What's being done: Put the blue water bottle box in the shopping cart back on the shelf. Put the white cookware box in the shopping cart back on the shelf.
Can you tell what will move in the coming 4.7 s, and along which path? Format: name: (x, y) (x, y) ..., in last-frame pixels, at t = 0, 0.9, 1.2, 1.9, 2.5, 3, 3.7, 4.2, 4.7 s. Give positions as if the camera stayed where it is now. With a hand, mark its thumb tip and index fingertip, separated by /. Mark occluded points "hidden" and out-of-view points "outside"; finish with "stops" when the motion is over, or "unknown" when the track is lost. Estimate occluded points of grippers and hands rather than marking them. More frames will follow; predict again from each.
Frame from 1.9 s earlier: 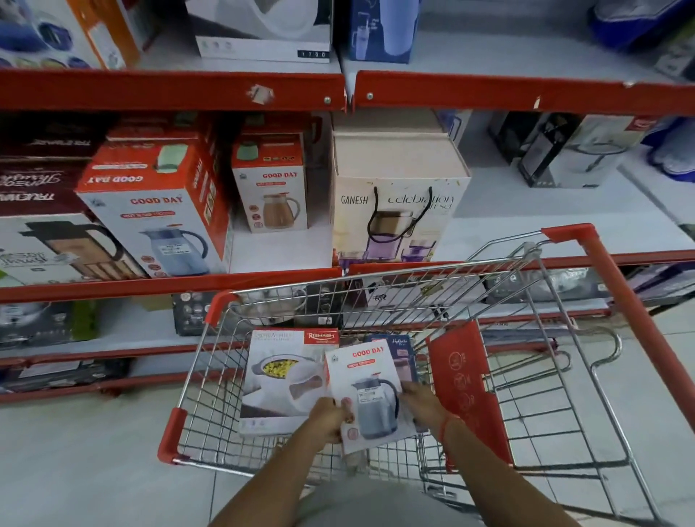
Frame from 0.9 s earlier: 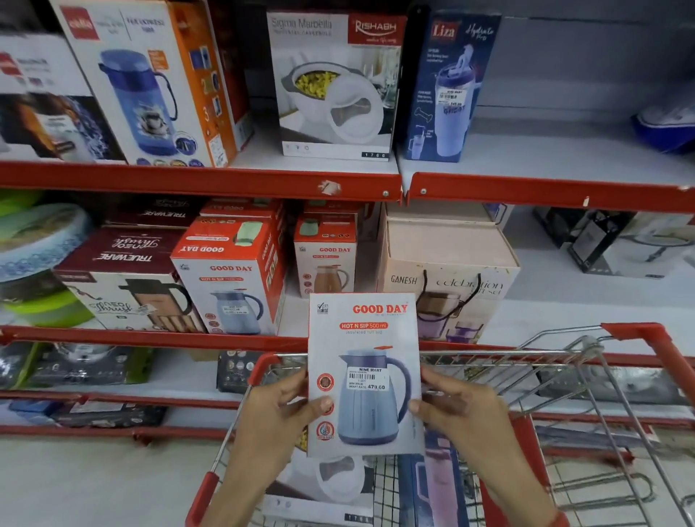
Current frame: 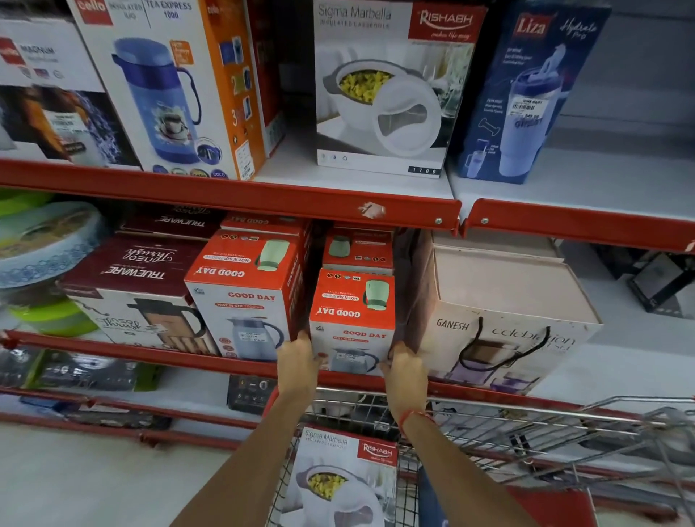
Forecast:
white and orange Good Day box with blue flask: (353, 326) (358, 344) stops
white Rishabh casserole box: (340, 486) (341, 506) outside (358, 507) (395, 470) (416, 252) (382, 100) (378, 106) (378, 106)
left hand: (324, 355)/(311, 342) outside/(289, 495) outside outside/(293, 506) (292, 526)/(269, 472) (315, 331)/(274, 282) (328, 152)/(298, 121) (338, 177)/(320, 160) (411, 459)/(414, 457)
right hand: (383, 364)/(389, 355) outside outside outside/(432, 504) outside/(541, 504) (550, 358)/(596, 309) (457, 158)/(471, 136) (490, 194)/(490, 184) (488, 480)/(481, 481)

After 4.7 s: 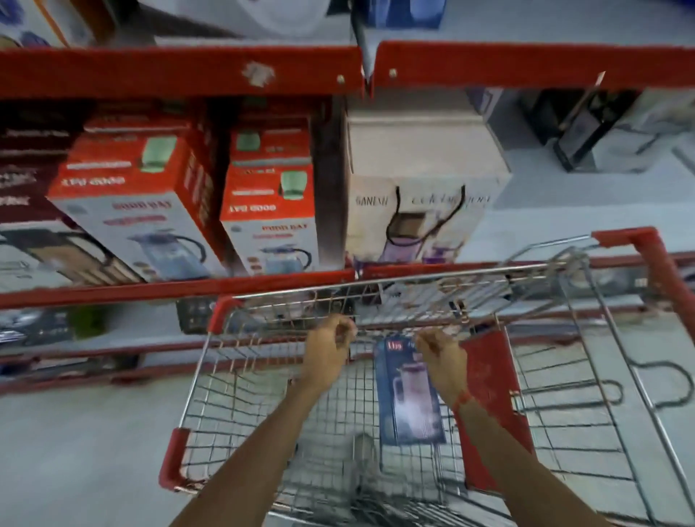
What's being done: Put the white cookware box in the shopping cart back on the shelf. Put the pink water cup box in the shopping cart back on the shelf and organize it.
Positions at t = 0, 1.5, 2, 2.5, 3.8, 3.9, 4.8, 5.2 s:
white Rishabh casserole box: (255, 16) (255, 16) (255, 16) (255, 16) (255, 16) outside outside outside
blue Liza box with pink cup: (408, 391) (365, 375) (363, 357) outside outside outside outside outside
left hand: (351, 335)/(354, 332) (334, 385)/(333, 347) (324, 374)/(320, 323) (445, 29)/outside outside outside outside outside
right hand: (420, 336)/(415, 338) (405, 389)/(405, 363) (413, 380)/(413, 330) (566, 33)/outside outside outside outside outside

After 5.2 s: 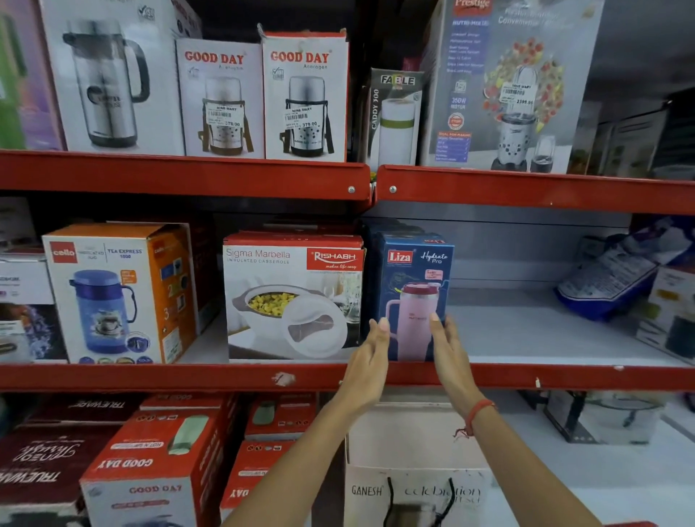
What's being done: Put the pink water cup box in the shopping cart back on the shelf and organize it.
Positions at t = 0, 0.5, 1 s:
white and orange Good Day box with blue flask: (248, 484) (248, 484) (268, 516)
left hand: (388, 321)/(378, 315) (364, 342)/(371, 336) (216, 468)/(243, 499)
right hand: (432, 316)/(432, 308) (429, 329)/(436, 316) (284, 521)/(291, 494)

